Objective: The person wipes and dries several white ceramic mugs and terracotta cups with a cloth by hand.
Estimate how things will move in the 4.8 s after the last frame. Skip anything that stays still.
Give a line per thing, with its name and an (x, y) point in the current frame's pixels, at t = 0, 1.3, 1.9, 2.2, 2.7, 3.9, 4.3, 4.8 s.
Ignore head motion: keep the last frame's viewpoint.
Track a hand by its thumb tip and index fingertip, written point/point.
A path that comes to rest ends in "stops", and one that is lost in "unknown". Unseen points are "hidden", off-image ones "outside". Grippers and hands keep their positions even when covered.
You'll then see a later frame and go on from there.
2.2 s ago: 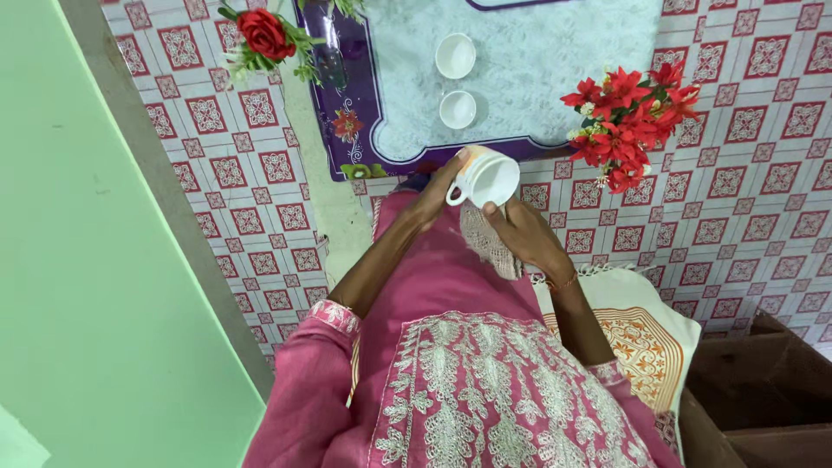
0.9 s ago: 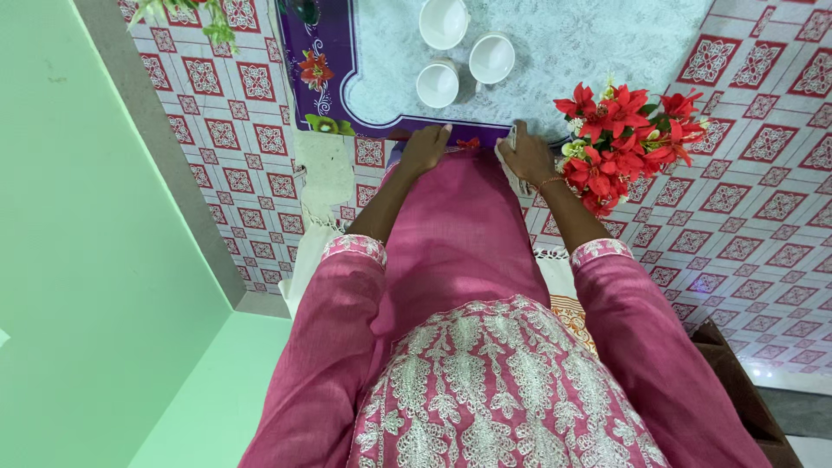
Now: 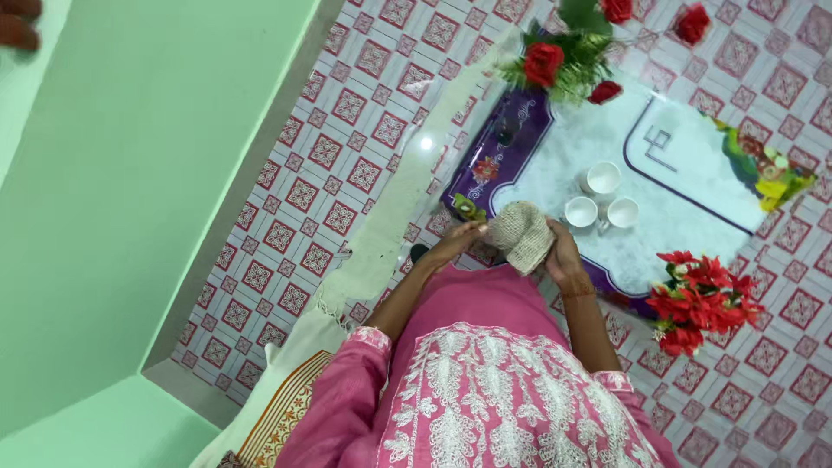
beige woven cloth: (521, 235) (302, 43) outside outside outside outside outside outside
left hand: (486, 231)/(486, 222) (272, 32)/(282, 34) outside outside outside outside outside outside
right hand: (551, 219)/(536, 215) (313, 27)/(310, 21) outside outside outside outside outside outside

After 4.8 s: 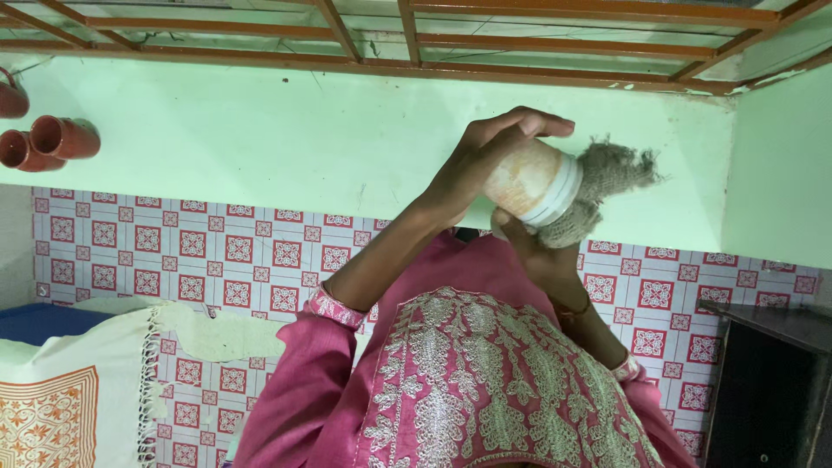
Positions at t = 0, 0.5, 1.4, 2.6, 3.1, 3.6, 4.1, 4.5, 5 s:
white mug with orange pattern: (533, 182) (536, 215) (487, 170) (321, 237) (221, 314) (131, 455) (172, 416) (52, 402) outside
beige woven cloth: (591, 192) (542, 266) (514, 215) (378, 253) (317, 302) (166, 351) (69, 427) (44, 346) (48, 305)
left hand: (532, 122)/(561, 135) (542, 158)/(566, 175) (458, 142)/(469, 123) (249, 228)/(285, 212) (127, 331)/(160, 306) outside (84, 463)/(111, 428) outside outside
right hand: (503, 218)/(516, 189) (501, 273)/(511, 227) (529, 221)/(492, 167) (347, 300)/(338, 284) (286, 349)/(277, 336) (192, 373)/(185, 359) (106, 434)/(109, 426) (57, 335)/(94, 336) (95, 319)/(87, 315)

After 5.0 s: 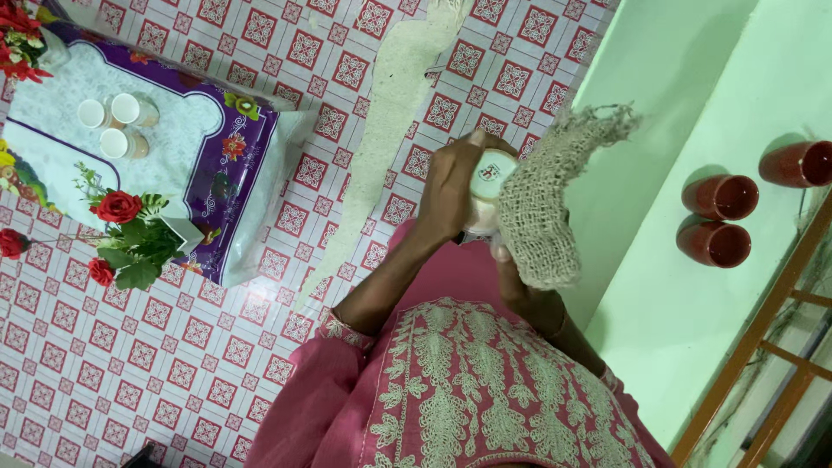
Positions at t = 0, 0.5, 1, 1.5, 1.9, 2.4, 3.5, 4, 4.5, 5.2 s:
white mug with orange pattern: (487, 190) (488, 167) (485, 166) (525, 166) (504, 153) (476, 135) outside outside outside outside
beige woven cloth: (543, 202) (563, 178) (582, 180) (593, 159) (491, 151) (505, 95) outside outside outside outside
left hand: (479, 137)/(511, 162) (455, 119)/(501, 127) (452, 128)/(499, 128) (477, 138)/(519, 148) (464, 149)/(488, 155) (444, 105)/(472, 97) outside outside outside outside
right hand: (508, 253)/(514, 224) (530, 201)/(541, 182) (545, 202)/(571, 169) (554, 174)/(590, 158) (466, 207)/(474, 166) (517, 125)/(501, 107) outside outside outside outside

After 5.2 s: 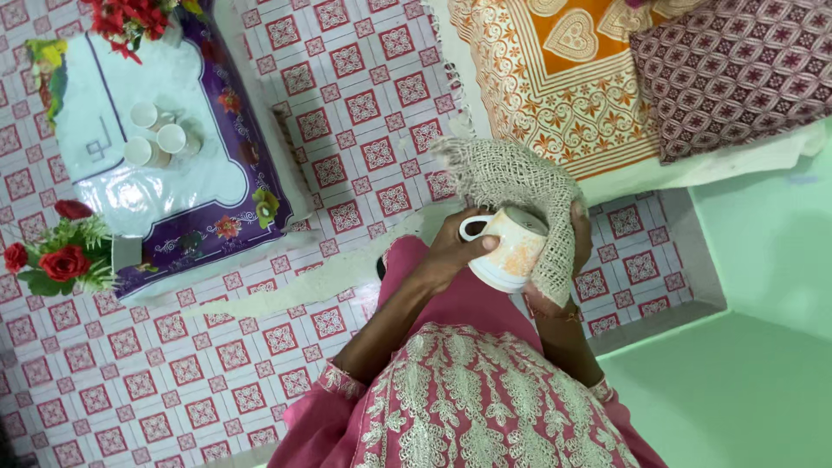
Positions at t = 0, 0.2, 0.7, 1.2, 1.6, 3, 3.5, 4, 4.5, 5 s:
white mug with orange pattern: (510, 248) (460, 213) (357, 103) (244, 23) outside outside (146, 157) (107, 116) (126, 81) (80, 94)
beige woven cloth: (533, 192) (482, 191) (436, 156) outside outside outside (131, 74) (97, 69) (48, 48) (97, 65)
left hand: (496, 240)/(493, 225) (457, 216)/(443, 201) (324, 112)/(354, 107) (203, 43)/(261, 25) outside (64, 4)/outside (140, 185)/(146, 165) (69, 127)/(115, 117) (131, 110)/(164, 88) (167, 133)/(181, 130)
right hand: (552, 231)/(559, 196) (515, 187)/(488, 175) (465, 115)/(452, 118) outside (221, 6)/(225, 2) outside (141, 62)/(134, 58) (78, 91)/(73, 89) (60, 48)/(59, 63) (78, 69)/(79, 78)

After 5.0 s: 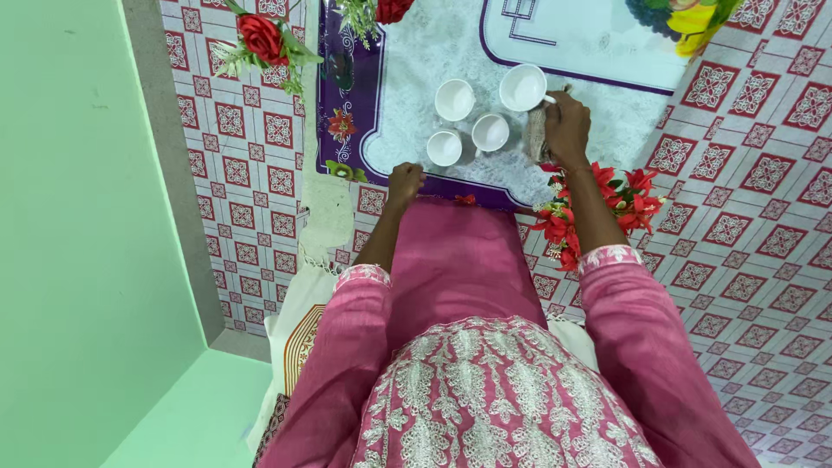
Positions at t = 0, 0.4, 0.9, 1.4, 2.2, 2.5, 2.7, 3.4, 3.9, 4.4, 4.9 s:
white mug with orange pattern: (523, 88) (508, 92) (507, 94) (507, 94) (507, 94) hidden hidden hidden hidden hidden hidden
beige woven cloth: (537, 134) (523, 129) (496, 188) (418, 184) (214, 313) (195, 307) (168, 294) outside outside outside outside
left hand: (425, 155)/(429, 163) (454, 199)/(449, 211) (477, 177)/(477, 183) (403, 168)/(417, 157) (223, 313)/(228, 293) (185, 315)/(190, 298) (134, 309)/(144, 291) outside outside outside outside
right hand: (552, 104)/(546, 94) (532, 87)/(531, 67) (510, 155)/(518, 137) (427, 165)/(422, 140) (187, 315)/(162, 294) (174, 308)/(169, 282) (149, 278)/(170, 262) outside/(28, 155) outside outside outside

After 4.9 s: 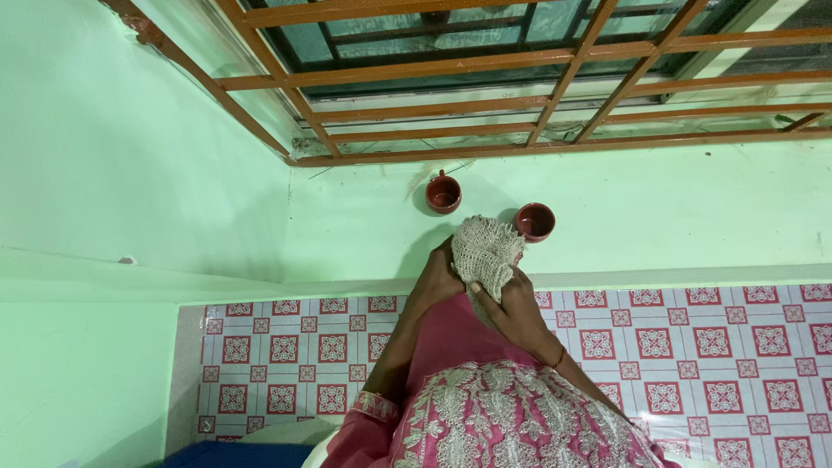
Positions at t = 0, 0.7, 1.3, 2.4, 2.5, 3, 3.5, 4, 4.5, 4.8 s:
beige woven cloth: (486, 254) (489, 277) (482, 291) (507, 331) (513, 334) (530, 313) (568, 328) (583, 331) (703, 426) outside
terracotta cup: (486, 242) (465, 246) (462, 243) (498, 267) (500, 271) (525, 259) (559, 262) (588, 276) (626, 314) (688, 432)
left hand: (484, 279)/(474, 236) (460, 229)/(473, 220) (451, 208)/(466, 224) (462, 282)/(530, 199) (467, 285)/(531, 219) (538, 245)/(550, 219) (546, 296)/(584, 208) (598, 280)/(617, 257) (659, 336)/(634, 283) (732, 459)/(733, 424)
right hand: (475, 288)/(477, 277) (458, 305)/(468, 263) (496, 278)/(477, 247) (533, 322)/(508, 276) (515, 334)/(506, 281) (496, 300)/(499, 273) (591, 313)/(561, 268) (552, 324)/(556, 305) (655, 437)/(658, 418) outside

